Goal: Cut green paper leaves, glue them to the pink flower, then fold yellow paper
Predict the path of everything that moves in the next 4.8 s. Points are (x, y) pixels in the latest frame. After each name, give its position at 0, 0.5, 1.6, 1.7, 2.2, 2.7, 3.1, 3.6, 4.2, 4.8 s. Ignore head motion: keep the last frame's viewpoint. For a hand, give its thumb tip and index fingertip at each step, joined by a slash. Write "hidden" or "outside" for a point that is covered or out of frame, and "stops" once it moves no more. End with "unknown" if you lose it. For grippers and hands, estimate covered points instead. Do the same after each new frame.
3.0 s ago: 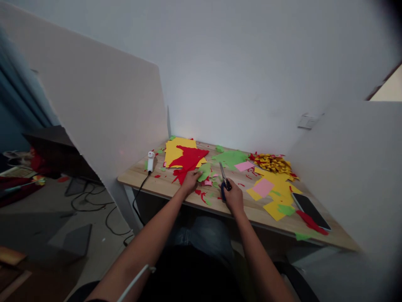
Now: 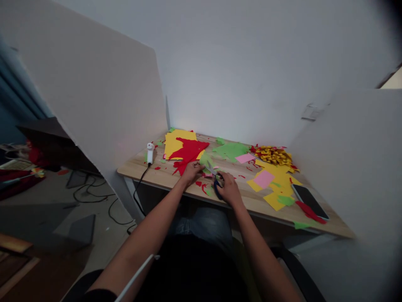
black-handled scissors: (217, 180) (216, 179) (224, 176) (225, 178) stops
green paper leaf: (206, 163) (206, 164) (198, 158) (202, 163) (213, 161) (214, 159) (214, 153) (211, 153) (209, 157) (207, 159)
left hand: (206, 165)/(204, 165) (207, 170)/(205, 163) (201, 160)/(200, 161) (205, 161)/(202, 162) (208, 159)/(210, 156) (214, 148)/(214, 147) (206, 150)/(206, 151) (208, 155)/(205, 154) (207, 156)/(209, 155) (205, 158)/(207, 157)
right hand: (216, 182)/(217, 173) (217, 182)/(216, 173) (225, 178)/(227, 176) (225, 176)/(227, 172) (214, 165)/(217, 169) (212, 158)/(213, 159) (216, 153)/(216, 153) (212, 157)/(212, 157) (213, 159)/(214, 160) (211, 161)/(213, 161)

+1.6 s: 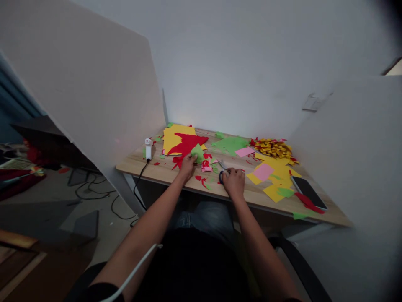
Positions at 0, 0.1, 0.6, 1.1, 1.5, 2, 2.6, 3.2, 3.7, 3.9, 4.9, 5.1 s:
green paper leaf: (197, 154) (201, 158) (213, 155) (214, 150) (212, 142) (209, 142) (208, 146) (206, 148) stops
left hand: (201, 155)/(199, 156) (204, 156)/(202, 157) (208, 154)/(209, 151) (214, 143)/(214, 141) (205, 145)/(205, 146) (208, 150)/(205, 149) (206, 151)/(208, 150) (205, 153)/(207, 152) (205, 153)/(207, 150) (205, 154)/(206, 151) (206, 161)/(205, 159) (204, 161)/(204, 161)
right hand: (225, 173)/(227, 170) (225, 171)/(227, 166) (214, 160)/(217, 164) (212, 153)/(213, 154) (215, 148)/(216, 148) (212, 152)/(212, 152) (213, 154)/(214, 155) (211, 156)/(213, 156) stops

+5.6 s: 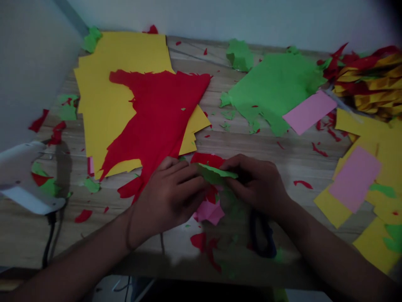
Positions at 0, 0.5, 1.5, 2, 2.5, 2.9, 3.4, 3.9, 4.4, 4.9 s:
green paper leaf: (216, 174) (210, 178) (212, 203) (212, 203) (212, 203) (222, 177) (211, 152) (216, 159) stops
white hot glue gun: (21, 175) (21, 175) (21, 175) (37, 172) (272, 212) (296, 229) (262, 203) (246, 200) (249, 199) (254, 200)
left hand: (205, 191)/(209, 192) (194, 195)/(197, 197) (144, 227)/(152, 229) (39, 201)/(49, 196) (136, 235)/(139, 239) (213, 164)/(212, 161) (199, 150)/(196, 153) (206, 156)/(203, 159) stops
right hand: (228, 177)/(223, 174) (228, 176)/(225, 171) (247, 166)/(248, 150) (161, 229)/(155, 222) (224, 252)/(202, 231) (270, 236)/(263, 228) (251, 220)/(248, 215) (238, 215)/(243, 217) (240, 213)/(240, 213) (245, 215)/(241, 212)

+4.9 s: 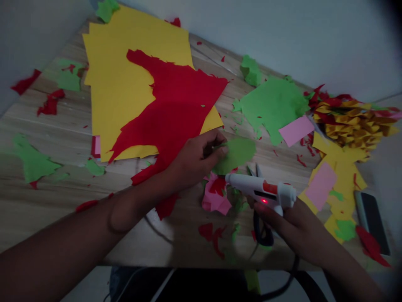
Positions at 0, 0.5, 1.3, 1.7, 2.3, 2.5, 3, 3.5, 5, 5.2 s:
green paper leaf: (236, 154) (235, 154) hidden hidden hidden (195, 170) (222, 163) (226, 164) (224, 168) (223, 168)
white hot glue gun: (263, 192) (268, 193) (351, 207) (1, 152) outside outside stops
right hand: (255, 205)/(246, 205) (260, 205)/(250, 202) (296, 238)/(272, 197) outside unknown

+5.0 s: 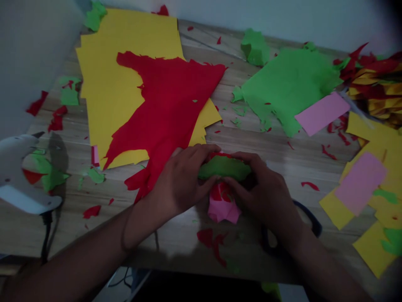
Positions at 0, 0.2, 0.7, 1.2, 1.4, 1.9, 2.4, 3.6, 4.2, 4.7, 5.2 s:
green paper leaf: (224, 169) (223, 168) (227, 170) (227, 165) (223, 165) (224, 168) (309, 137) outside hidden hidden hidden
pink paper flower: (223, 203) (223, 203) (223, 203) (223, 203) (223, 203) (226, 204) (319, 180) outside outside outside outside
left hand: (219, 176)/(217, 152) (218, 175)/(217, 151) (209, 165)/(207, 155) (206, 159)/(204, 152) (197, 149)/(193, 149) (193, 183)/(188, 182) (207, 144)/(198, 142) (199, 148)/(190, 148) (201, 149)/(192, 149) (202, 152)/(194, 153) (200, 150)/(195, 152)
right hand: (229, 178)/(230, 158) (230, 178)/(231, 158) (244, 170)/(246, 152) (257, 175)/(251, 150) (261, 171)/(252, 153) (251, 182)/(251, 179) (384, 155)/(356, 159) outside outside outside outside

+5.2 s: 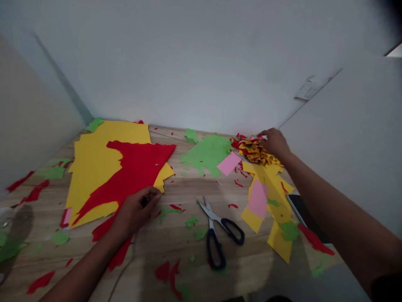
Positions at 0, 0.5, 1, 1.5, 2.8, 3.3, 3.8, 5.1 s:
ragged red paper sheet: (133, 173) (133, 173) (133, 173) (133, 173) (208, 136) (213, 123) (130, 194) (113, 221)
yellow paper sheet: (99, 160) (99, 160) (99, 160) (99, 160) (125, 163) (92, 121) (36, 123) (164, 212)
left hand: (160, 196)/(158, 200) (146, 187)/(144, 189) (106, 214)/(92, 199) (132, 203)/(134, 195) (139, 202)/(138, 192) (80, 153)/(61, 151) (25, 148)/outside (88, 286)/(92, 253)
right hand: (257, 139)/(256, 139) (187, 200)/(180, 201) (181, 207)/(178, 206) (182, 209)/(180, 202) (210, 129)/(210, 127) (213, 124)/(214, 119) (141, 191)/(133, 172) (188, 254)/(193, 247)

